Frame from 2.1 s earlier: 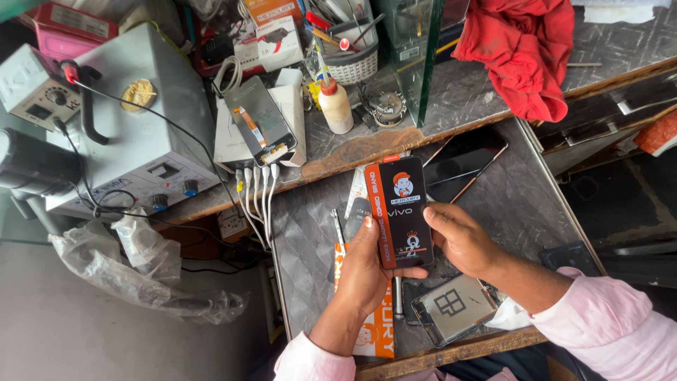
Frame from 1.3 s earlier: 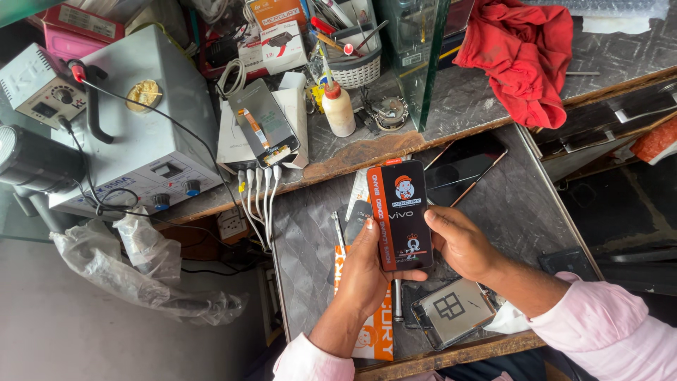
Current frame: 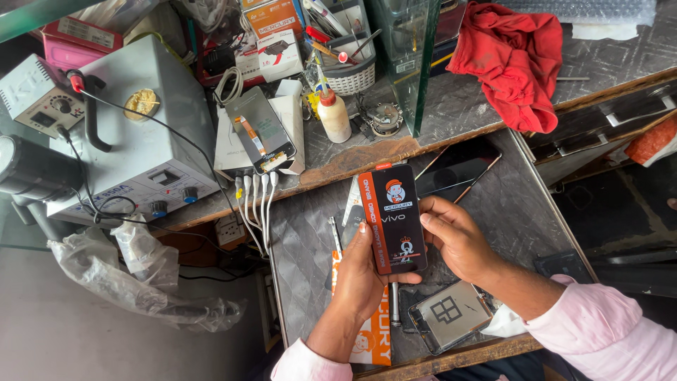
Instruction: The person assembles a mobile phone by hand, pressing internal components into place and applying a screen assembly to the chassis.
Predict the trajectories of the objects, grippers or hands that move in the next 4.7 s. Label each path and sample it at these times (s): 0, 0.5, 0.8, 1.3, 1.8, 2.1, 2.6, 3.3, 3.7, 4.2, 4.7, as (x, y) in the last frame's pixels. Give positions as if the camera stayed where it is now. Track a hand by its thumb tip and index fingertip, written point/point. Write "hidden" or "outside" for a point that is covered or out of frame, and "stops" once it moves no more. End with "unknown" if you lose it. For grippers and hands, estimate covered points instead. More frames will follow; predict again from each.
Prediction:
right hand: (425, 217)/(412, 213) (424, 216)/(409, 213) (424, 216)/(409, 214) (426, 216)/(409, 214) (425, 215)/(409, 214) (426, 216)/(409, 215) (422, 222)/(399, 218) (412, 233)/(397, 231) (420, 224)/(397, 229) (413, 243)/(399, 229) (411, 252)/(396, 229)

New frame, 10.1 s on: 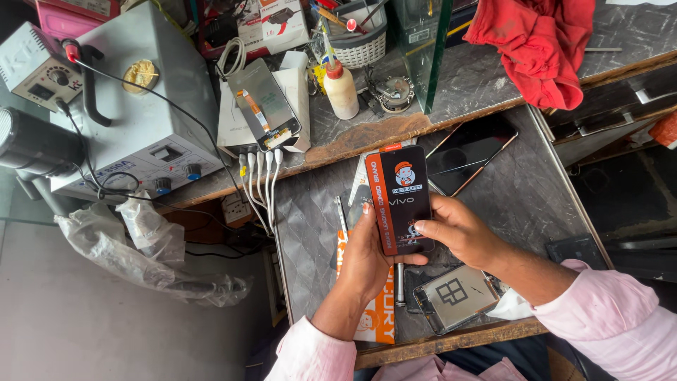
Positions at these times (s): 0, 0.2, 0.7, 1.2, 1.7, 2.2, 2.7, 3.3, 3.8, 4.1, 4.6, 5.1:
right hand: (421, 226)/(403, 214) (419, 226)/(402, 214) (418, 225)/(401, 213) (418, 224)/(402, 213) (418, 224)/(402, 213) (417, 223)/(403, 215) (424, 204)/(401, 204) (416, 220)/(401, 213) stops

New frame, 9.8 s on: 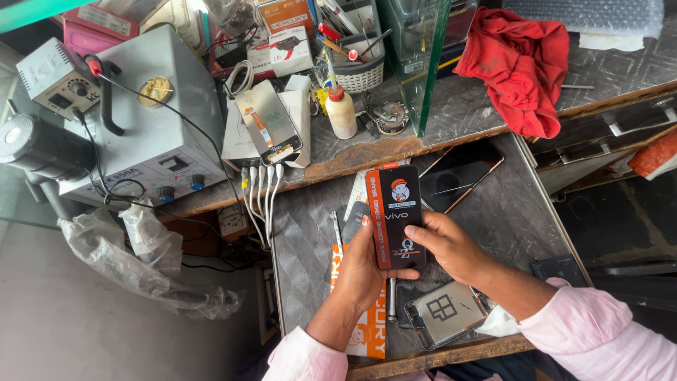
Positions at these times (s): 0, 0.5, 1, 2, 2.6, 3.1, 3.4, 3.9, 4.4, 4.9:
right hand: (409, 229)/(392, 226) (419, 216)/(398, 225) (414, 220)/(397, 232) (483, 194)/(460, 156) (475, 207)/(460, 159) (436, 206)/(419, 190) (424, 227)/(403, 222) (417, 227)/(396, 226) (410, 239)/(395, 227) (408, 243)/(393, 231)

